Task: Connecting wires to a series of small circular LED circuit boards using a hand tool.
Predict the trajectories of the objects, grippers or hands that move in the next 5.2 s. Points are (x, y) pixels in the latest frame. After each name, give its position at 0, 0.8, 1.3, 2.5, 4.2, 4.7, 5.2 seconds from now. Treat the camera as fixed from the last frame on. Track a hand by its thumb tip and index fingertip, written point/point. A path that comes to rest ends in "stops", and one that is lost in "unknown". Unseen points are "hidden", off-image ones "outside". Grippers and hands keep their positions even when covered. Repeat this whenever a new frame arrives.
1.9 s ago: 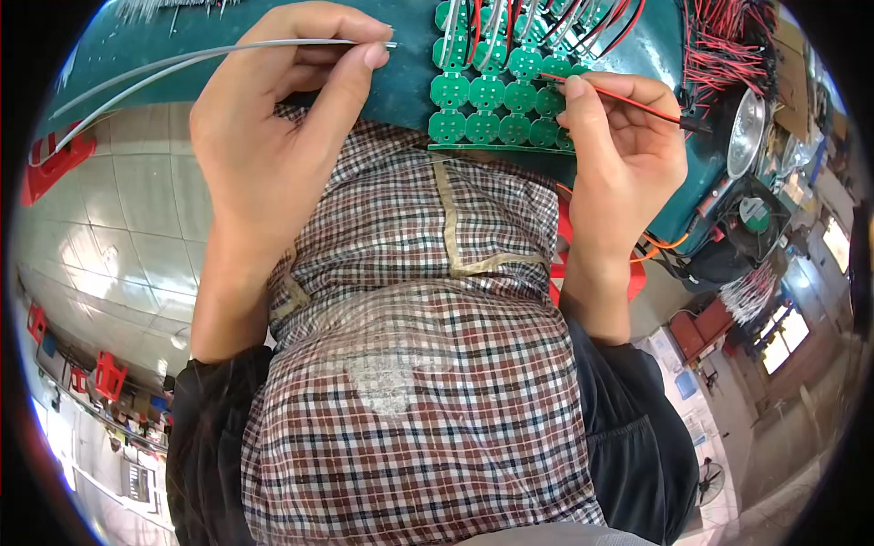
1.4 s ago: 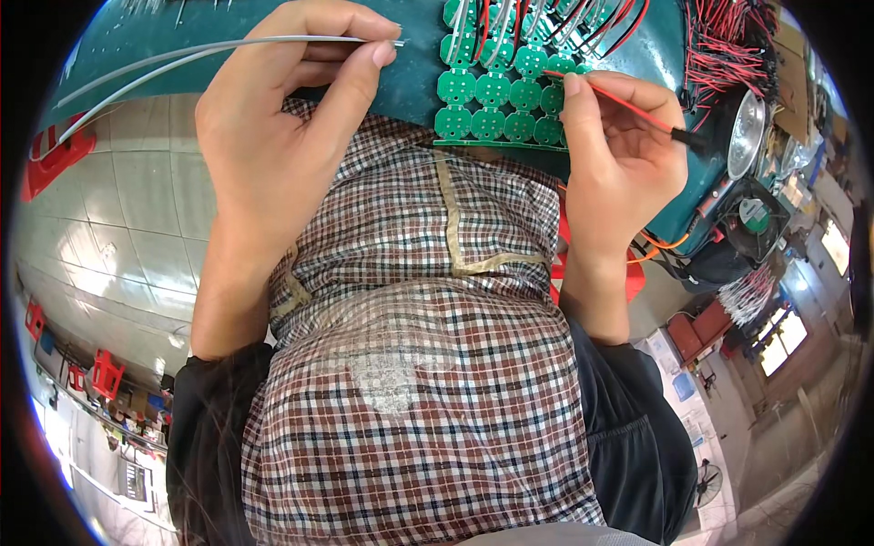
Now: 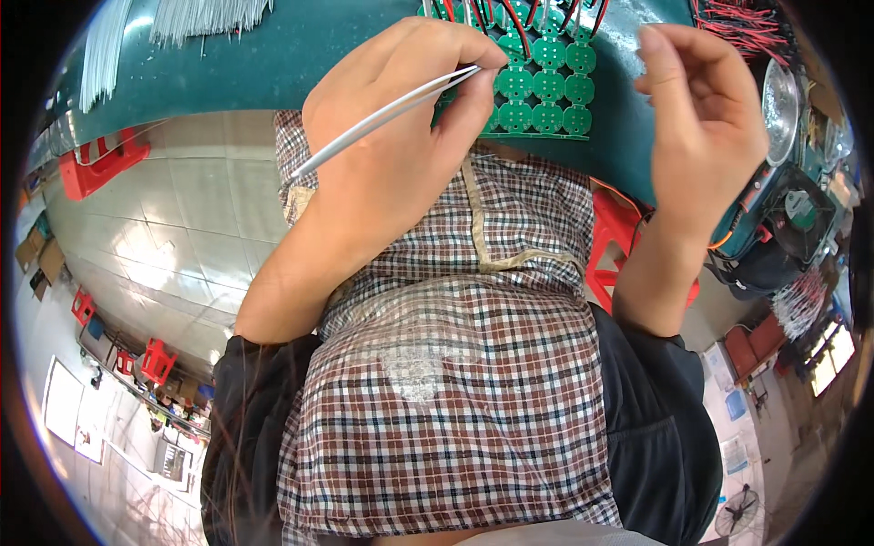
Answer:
pair of white and grey wires: (388, 115) (380, 98) (369, 99) outside hidden hidden hidden
red and black connector lead: hidden hidden hidden (702, 48) (670, 118) (671, 105) (654, 80)
left hand: (481, 72)/(490, 58) (472, 70)/(479, 56) (470, 67)/(477, 53) (497, 51)/(476, 45) unknown
right hand: (650, 40)/(659, 30) (689, 42)/(700, 49) (685, 26)/(697, 33) (707, 60)/(706, 57) (619, 88)/(618, 76) (618, 81)/(613, 62) (611, 73)/(610, 56)

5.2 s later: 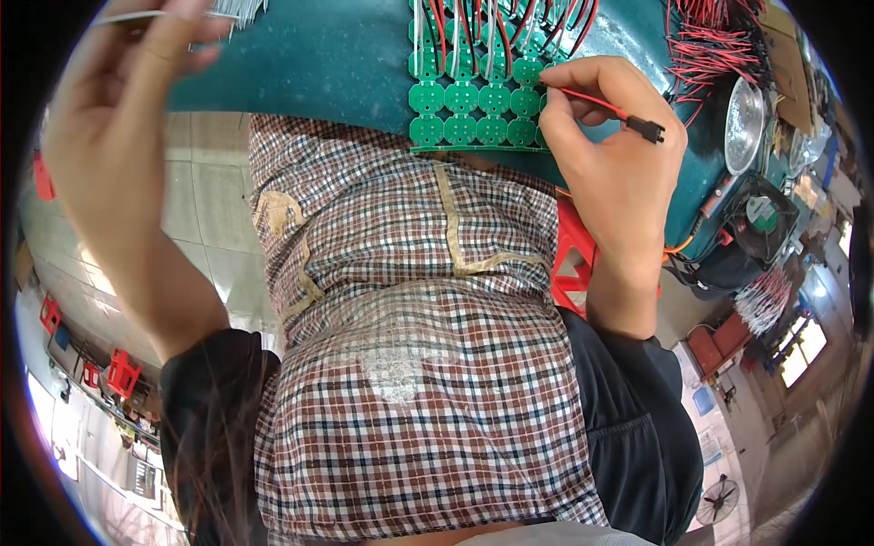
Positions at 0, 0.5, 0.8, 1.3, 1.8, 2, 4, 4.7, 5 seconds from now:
red and black connector lead: (601, 104) (581, 44) (544, 26) (495, 28) (482, 39) stops
pair of white and grey wires: (153, 15) (250, 110) (414, 134) (397, 131) (393, 129) (394, 122) hidden hidden hidden
red and black connector lead: hidden hidden hidden hidden hidden (663, 92) (660, 126) (636, 109) (623, 107)
left hand: (182, 19)/outside (375, 73)/(382, 53) (478, 94)/(492, 81) (473, 91)/(480, 78) stops
right hand: (563, 97)/(563, 81) (547, 81)/(551, 59) (544, 81)/(555, 73) (533, 76)/(538, 66) (659, 90)/(663, 80) (670, 98)/(680, 111) (607, 109)/(617, 101) (579, 93)/(589, 92) (576, 94)/(586, 81)

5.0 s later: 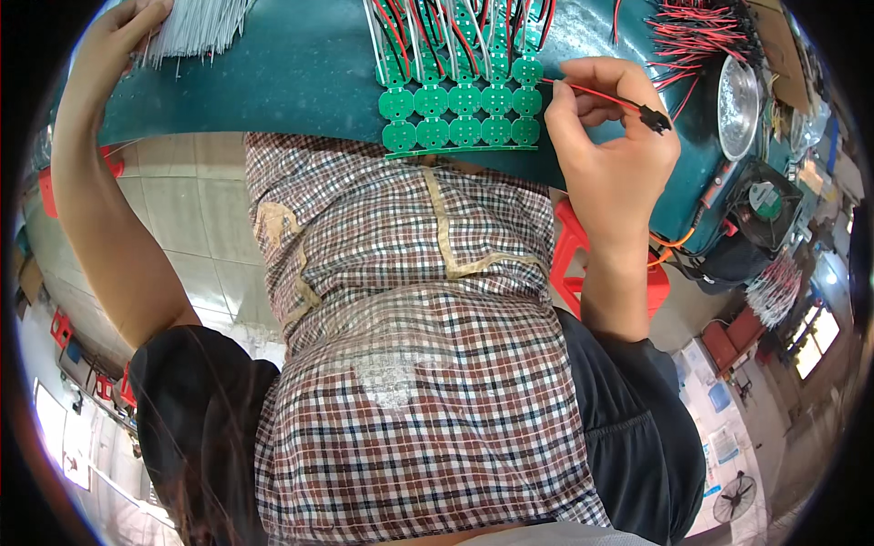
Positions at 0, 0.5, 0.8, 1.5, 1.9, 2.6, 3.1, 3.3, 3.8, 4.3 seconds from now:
red and black connector lead: (608, 97) (591, 82) (584, 54) (513, 18) (501, 22) stops
pair of white and grey wires: (145, 48) (133, 46) (181, 55) (388, 139) (395, 130) (392, 132) (391, 137) (388, 137) (411, 123) (471, 1)
red and black connector lead: (616, 18) (616, 18) (616, 18) (616, 18) (616, 18) (617, 22) (623, 38) (627, 43) (598, 77) (596, 68)
left hand: (161, 13)/(155, 20) (123, 33)/(122, 29) (202, 65)/(208, 31) (471, 91)/(484, 72) (461, 85)/(473, 70) (466, 87)/(479, 77) (459, 86)/(475, 77) (458, 88)/(474, 79) (475, 88)/(480, 82) (487, 67)/(465, 65)
right hand: (562, 88)/(571, 74) (559, 80)/(559, 44) (549, 81)/(553, 47) (532, 71)/(543, 61) (574, 47)/(576, 32) (618, 44)/(627, 42) (633, 75)/(642, 68) (642, 34)/(660, 21) (637, 16)/(645, 12) (603, 81)/(615, 67)

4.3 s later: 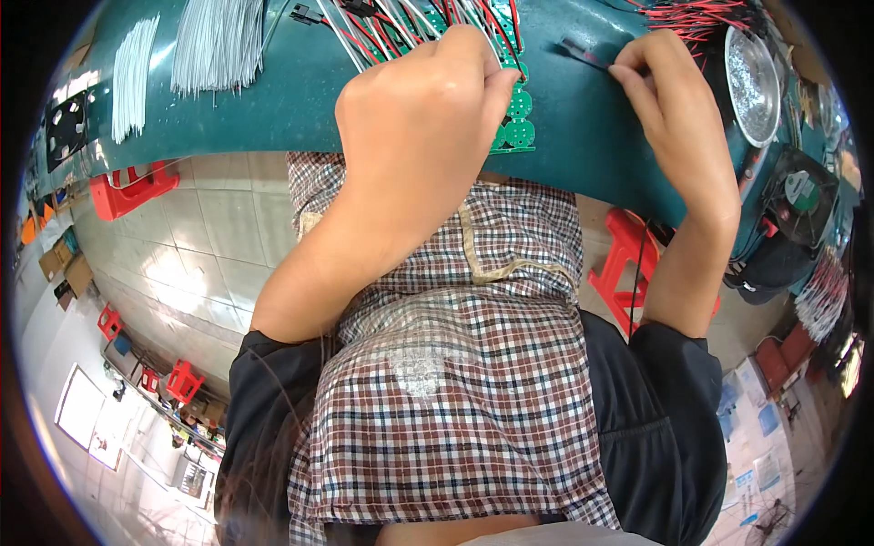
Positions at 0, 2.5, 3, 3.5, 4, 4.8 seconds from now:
red and black connector lead: (604, 66) (486, 145) (489, 127) (487, 115) (472, 98) (435, 71)
right hand: (617, 78)/(627, 63) (479, 138)/(475, 126) (479, 132)/(475, 119) (478, 127)/(476, 115) (470, 120)/(465, 109) (457, 115)/(469, 107)

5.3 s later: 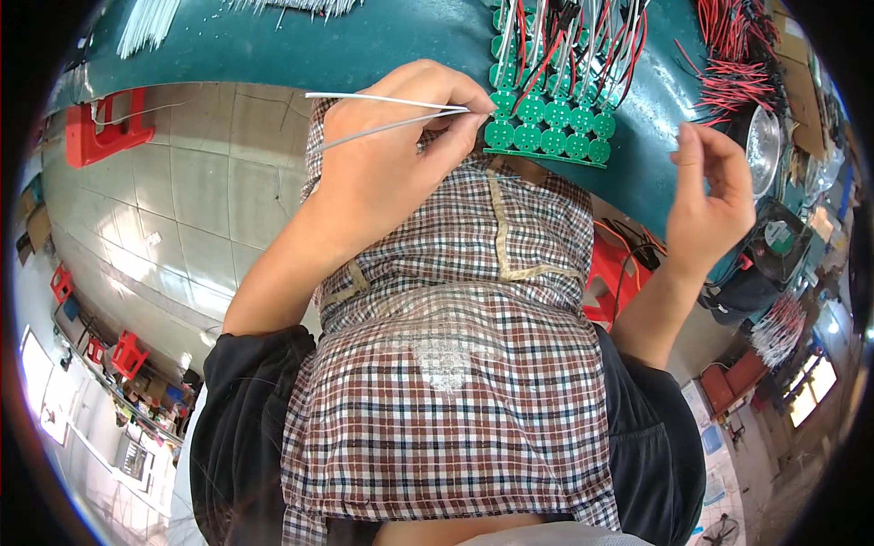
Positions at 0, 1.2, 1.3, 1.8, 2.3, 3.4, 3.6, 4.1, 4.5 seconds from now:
pair of white and grey wires: (396, 113) (402, 111) (401, 110) (487, 28) (482, 28) (497, 36) stops
red and black connector lead: hidden hidden hidden (693, 142) (713, 126) (627, 145) (610, 130) (608, 125) (576, 137)
left hand: (478, 114)/(478, 106) (475, 115)/(475, 105) (476, 116)/(477, 103) (485, 109)/(461, 101) (483, 108)/(459, 101) (160, 1)/(152, 6) outside/(149, 5) outside outside
right hand: (682, 128)/(688, 129) (698, 130)/(703, 134) (699, 132)/(706, 136) (691, 157)/(688, 138) (708, 155)/(712, 157) (585, 137)/(599, 135) (562, 127)/(576, 126) (562, 125)/(576, 123) (551, 130)/(569, 125)

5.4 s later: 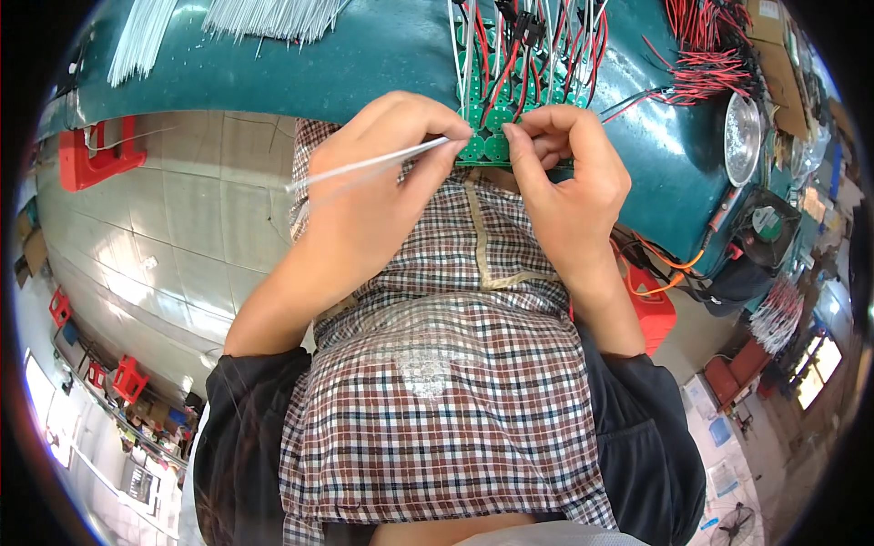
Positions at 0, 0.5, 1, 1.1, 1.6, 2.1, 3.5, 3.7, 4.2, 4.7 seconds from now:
pair of white and grey wires: (371, 164) (393, 171) (400, 177) (405, 178) (503, 65) (507, 53) (531, 47) stops
red and black connector lead: (636, 98) (636, 98) (636, 98) (639, 109) (643, 102) (663, 133) (601, 156) stops
left hand: (451, 140)/(453, 125) (465, 141)/(468, 127) (458, 142)/(469, 130) (459, 141)/(470, 132) (492, 130)/(474, 129) (490, 131)/(478, 126) (143, 40)/(131, 50) (138, 33)/(124, 44) outside/(229, 10) (221, 8)/(210, 25)
right hand: (512, 134)/(528, 122) (515, 137)/(523, 123) (623, 111)/(641, 106) (628, 117)/(646, 116) (646, 123)/(654, 132) (653, 130)/(656, 123) (557, 144)/(563, 141) stops

